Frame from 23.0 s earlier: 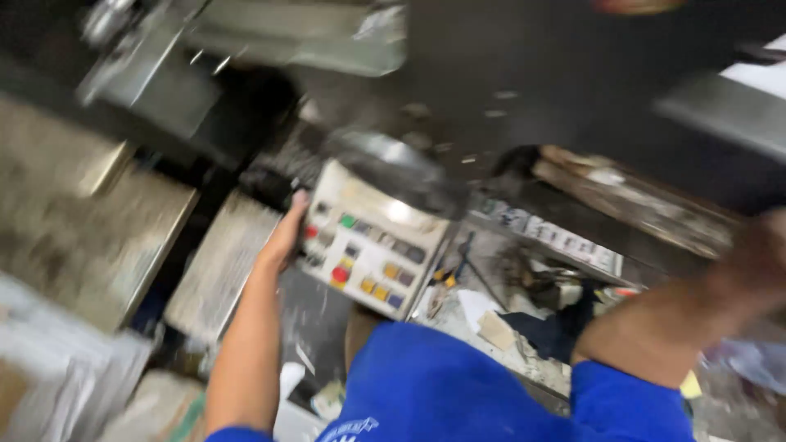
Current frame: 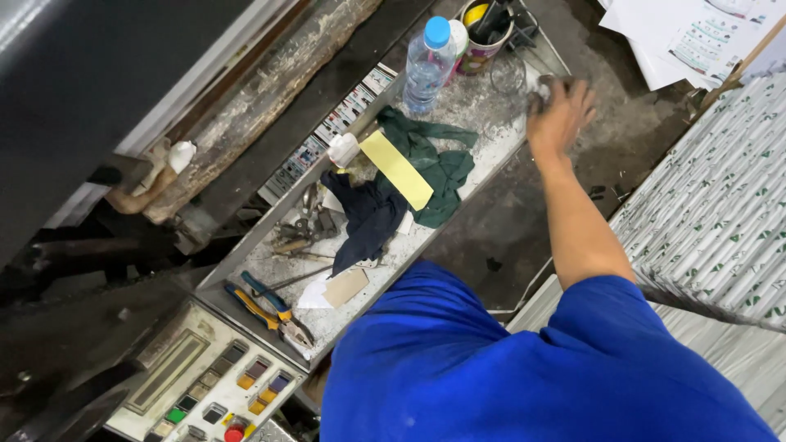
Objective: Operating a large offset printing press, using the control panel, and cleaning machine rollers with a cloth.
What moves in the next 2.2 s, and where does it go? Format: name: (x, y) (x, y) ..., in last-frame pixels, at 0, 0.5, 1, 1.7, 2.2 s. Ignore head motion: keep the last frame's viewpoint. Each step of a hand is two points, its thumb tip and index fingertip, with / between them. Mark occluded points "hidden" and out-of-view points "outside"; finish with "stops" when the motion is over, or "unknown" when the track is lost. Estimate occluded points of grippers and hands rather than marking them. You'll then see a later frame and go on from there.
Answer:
dark navy cloth: (368, 219) (368, 219) (368, 219) (347, 221) (415, 167)
right hand: (535, 103)/(544, 83) (563, 84)/(574, 79) (411, 187)/(417, 156) (351, 250)/(339, 212) (427, 144)/(405, 150)

